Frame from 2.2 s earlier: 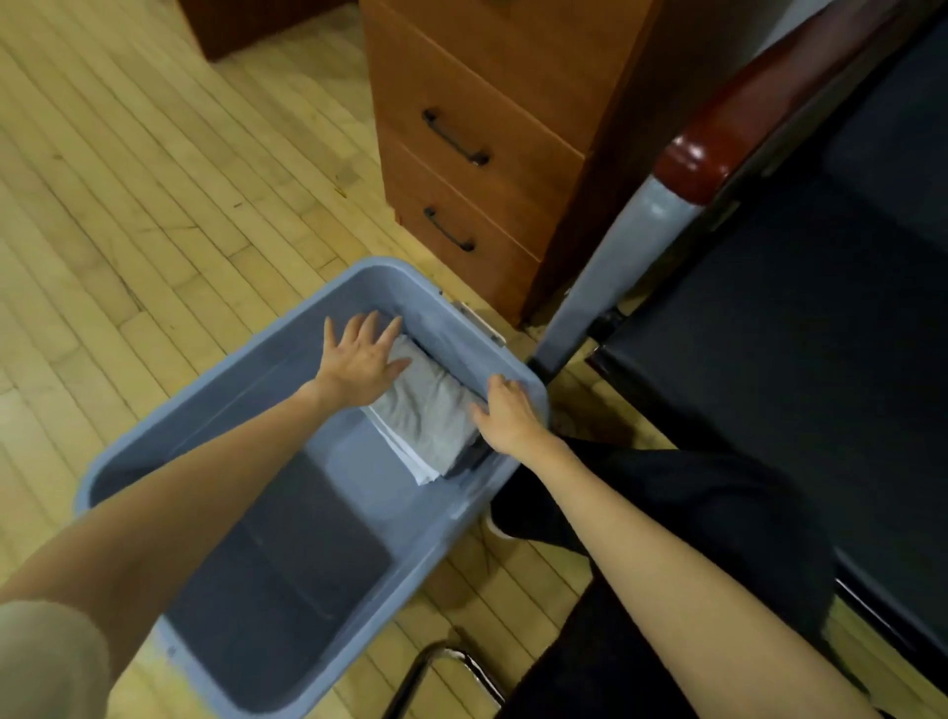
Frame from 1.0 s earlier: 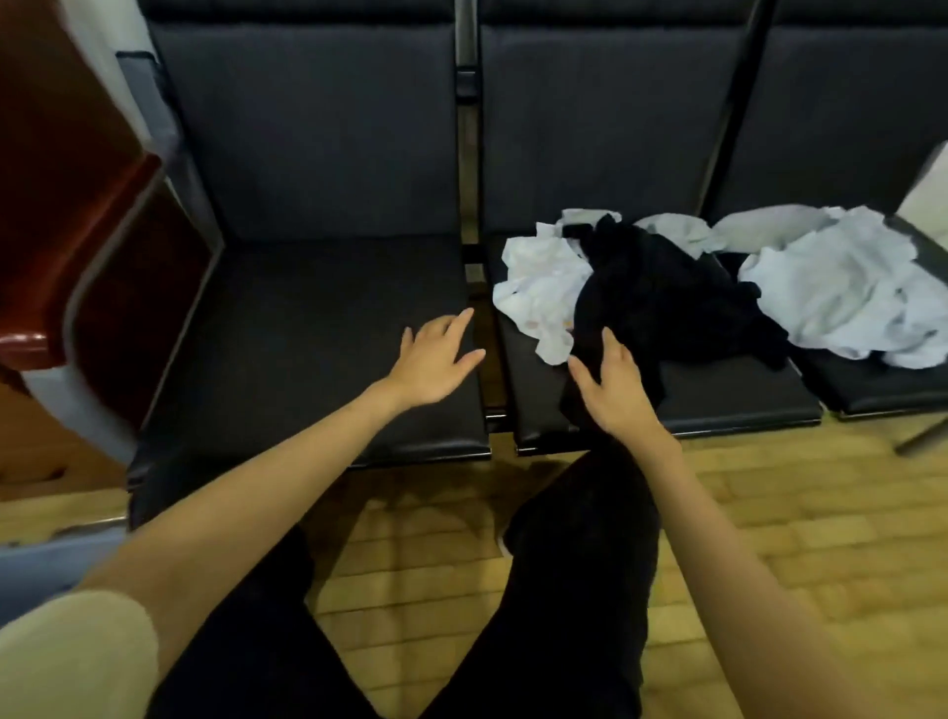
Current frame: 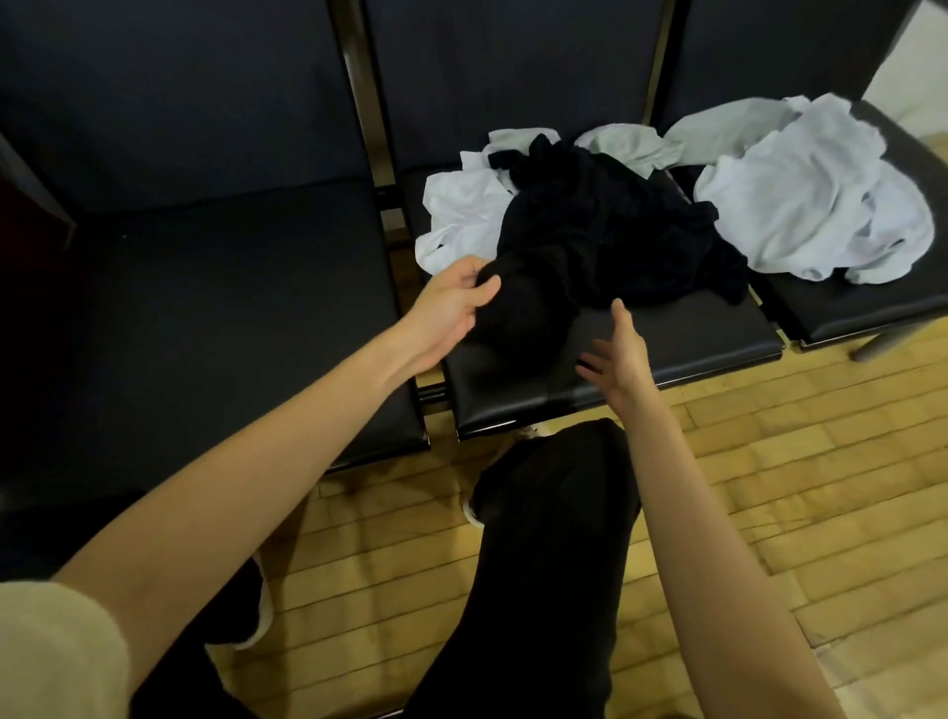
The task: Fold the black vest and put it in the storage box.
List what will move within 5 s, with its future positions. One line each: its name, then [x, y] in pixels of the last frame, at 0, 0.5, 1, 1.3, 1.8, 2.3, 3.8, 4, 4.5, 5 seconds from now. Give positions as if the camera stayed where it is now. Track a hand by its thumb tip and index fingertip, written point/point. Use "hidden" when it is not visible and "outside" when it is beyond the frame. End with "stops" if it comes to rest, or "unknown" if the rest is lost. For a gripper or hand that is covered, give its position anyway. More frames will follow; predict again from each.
black vest: [541, 267] [506, 277] [510, 101] outside [90, 107] outside [284, 354] [230, 361] [227, 401] [231, 400]
left hand: [498, 286]/[507, 277] [459, 267]/[466, 258] [436, 102]/[442, 101] outside/[258, 0] outside outside [283, 232]/[279, 223] [206, 247]/[193, 234] [202, 407]/[197, 381] [209, 390]/[201, 381]
right hand: [611, 306]/[609, 323] [544, 234]/[543, 234] outside outside outside outside [381, 269]/[387, 260] [354, 268]/[351, 252] [334, 427]/[327, 411] [323, 418]/[337, 404]

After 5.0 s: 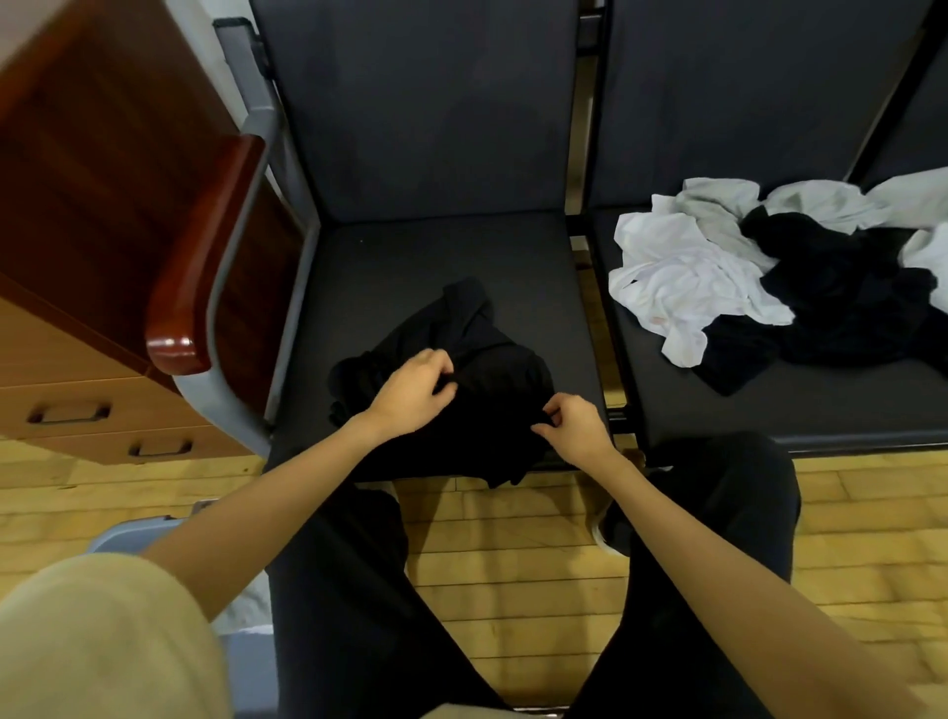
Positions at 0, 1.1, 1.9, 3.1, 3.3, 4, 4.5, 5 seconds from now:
black vest: [462, 393] [457, 407] [450, 369] [495, 350] [499, 359] [483, 329] [492, 371] [487, 372]
left hand: [454, 382]/[447, 374] [374, 326]/[375, 292] [194, 81]/[203, 66] [314, 96]/[307, 108] [365, 163]/[358, 163] [382, 141]/[384, 141] [387, 287]/[366, 291] [353, 291]/[342, 294]
right hand: [534, 422]/[543, 412] [563, 304]/[573, 259] [684, 111]/[669, 98] [629, 70]/[641, 79] [606, 160]/[610, 169] [532, 133]/[530, 132] [553, 270]/[564, 268] [553, 281]/[564, 274]

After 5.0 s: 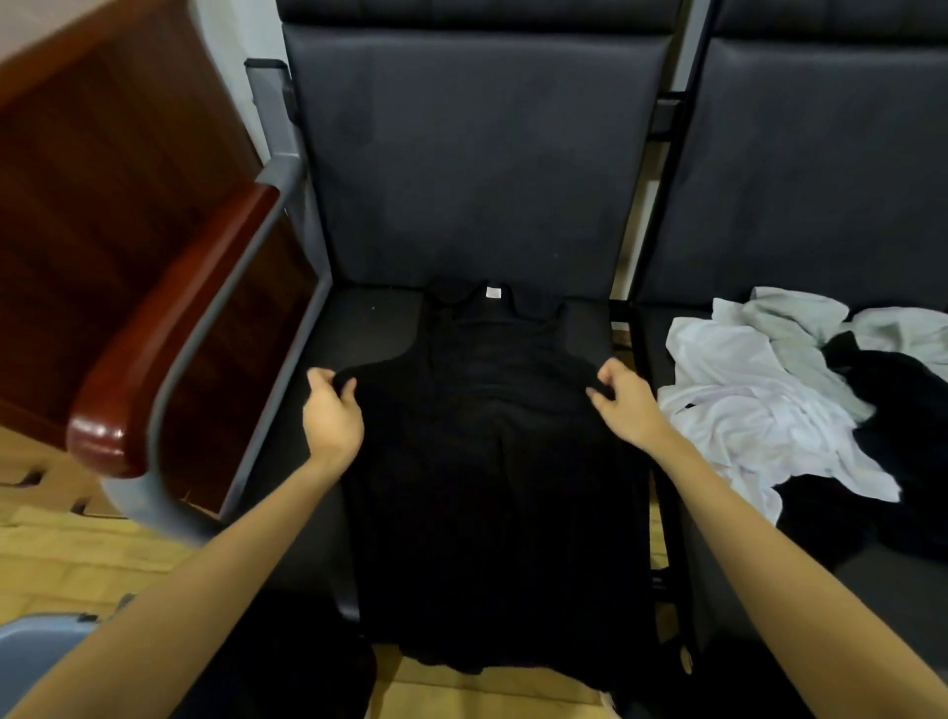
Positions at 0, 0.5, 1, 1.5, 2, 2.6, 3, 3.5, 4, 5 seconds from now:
black vest: [496, 489] [482, 481] [477, 471] [475, 464] [461, 490] [465, 450] [459, 469] [459, 469] [463, 460] [460, 476]
left hand: [347, 379]/[335, 380] [337, 379]/[312, 373] [332, 538]/[313, 544] [327, 596]/[322, 588] [218, 558]/[220, 549] [294, 529]/[276, 498] [404, 355]/[404, 324] [443, 307]/[458, 285] [448, 274]/[452, 266] [401, 312]/[400, 307]
right hand: [589, 393]/[605, 389] [609, 405]/[630, 370] [602, 579]/[643, 570] [605, 593]/[623, 612] [663, 601]/[681, 594] [575, 586]/[613, 534] [530, 389]/[542, 354] [533, 322]/[539, 298] [529, 320]/[536, 297] [575, 336]/[568, 334]

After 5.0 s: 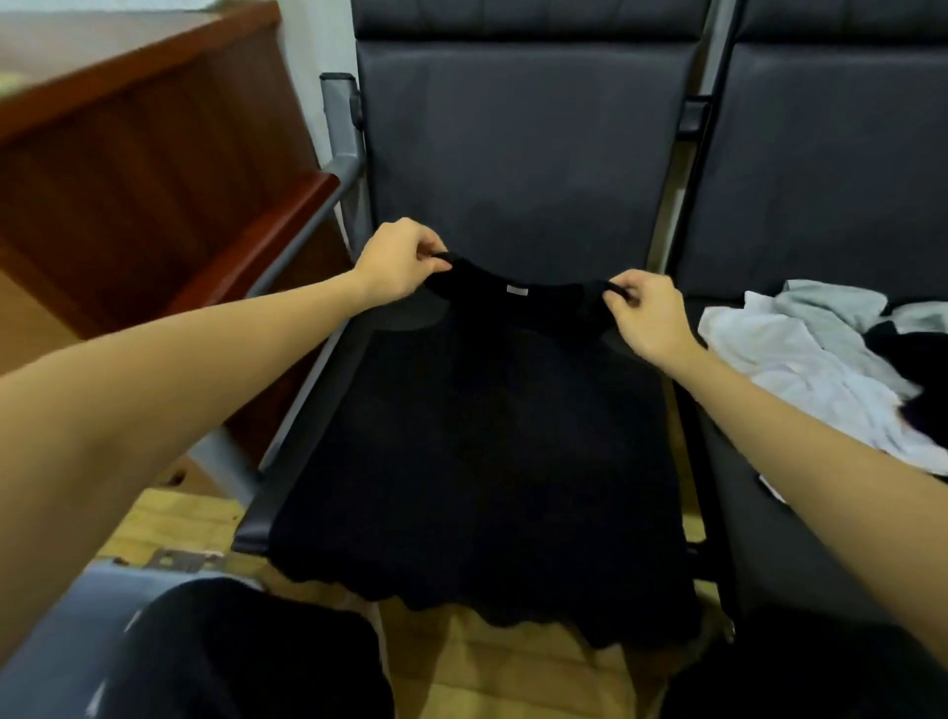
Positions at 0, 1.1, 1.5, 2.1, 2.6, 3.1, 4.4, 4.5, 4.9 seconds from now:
black vest: [489, 452] [484, 449] [489, 451] [479, 484] [491, 429] [508, 412] [493, 399] [490, 401] [508, 445]
left hand: [445, 265]/[444, 262] [329, 541]/[263, 560] [328, 547]/[292, 558] [251, 515]/[248, 539] [288, 381]/[289, 377] [376, 310]/[374, 304] [647, 493]/[650, 481] [643, 496]/[646, 492] [571, 621]/[578, 613]
right hand: [608, 291]/[601, 291] [652, 613]/[685, 630] [646, 618]/[671, 623] [687, 639]/[690, 612] [723, 463]/[701, 440] [656, 372]/[662, 364] [620, 367]/[644, 365] [623, 374]/[642, 366] [654, 485]/[682, 476]

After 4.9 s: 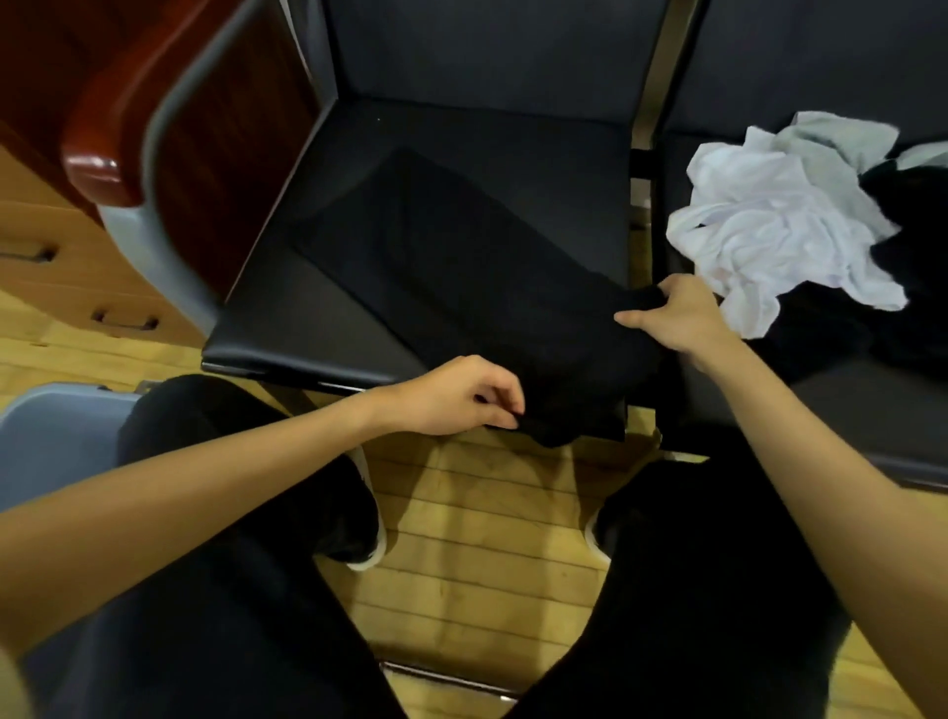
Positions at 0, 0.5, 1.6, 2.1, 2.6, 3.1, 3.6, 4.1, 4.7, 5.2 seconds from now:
black vest: [481, 297] [449, 298] [447, 286] [447, 333] [429, 294] [429, 297] [390, 292] outside [48, 660] [124, 585]
left hand: [514, 423]/[521, 416] [425, 358]/[427, 359] [451, 370]/[451, 353] [417, 393]/[415, 396] [335, 268]/[331, 277] [345, 280]/[309, 310] [302, 246]/[282, 243] outside [5, 663]/[13, 650] [79, 579]/[78, 569]
right hand: [611, 316]/[640, 310] [600, 267]/[587, 259] [547, 379]/[537, 328] [571, 344]/[578, 346] [469, 214]/[489, 219] [483, 237]/[523, 247] [448, 229]/[483, 214] [32, 281]/[81, 253] [118, 595]/[161, 548] [185, 578]/[221, 558]

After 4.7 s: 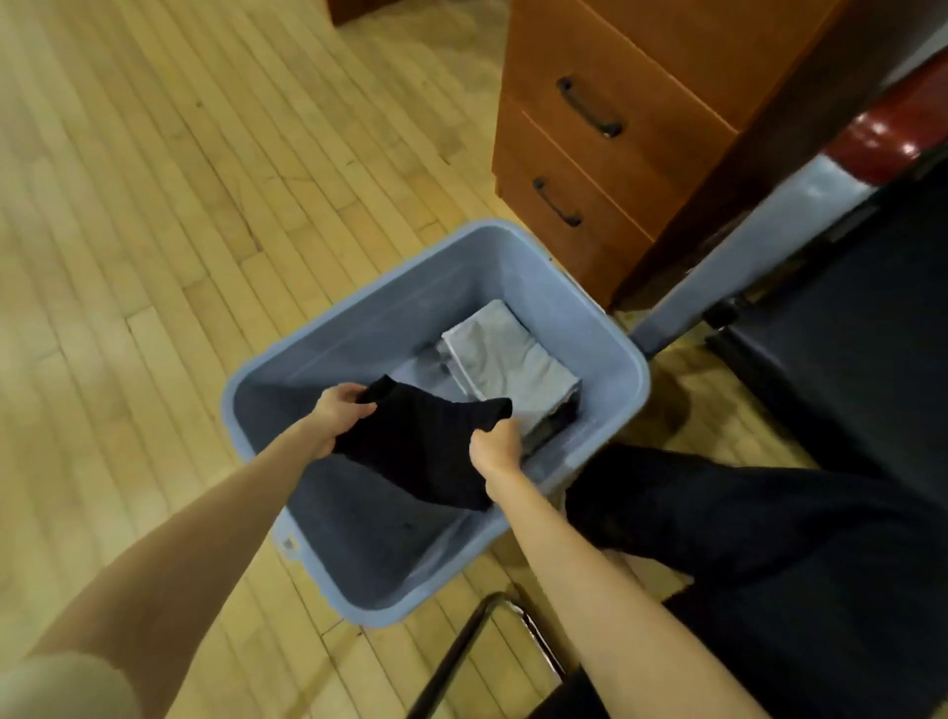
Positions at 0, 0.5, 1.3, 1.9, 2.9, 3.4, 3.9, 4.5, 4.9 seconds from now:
black vest: [422, 442] [443, 410] [458, 423] stops
left hand: [374, 406]/[373, 397] [406, 372]/[404, 362] [547, 298]/[524, 242] outside outside outside unknown
right hand: [485, 437]/[513, 421] [480, 442]/[499, 446] [597, 342]/[641, 290] outside outside outside unknown

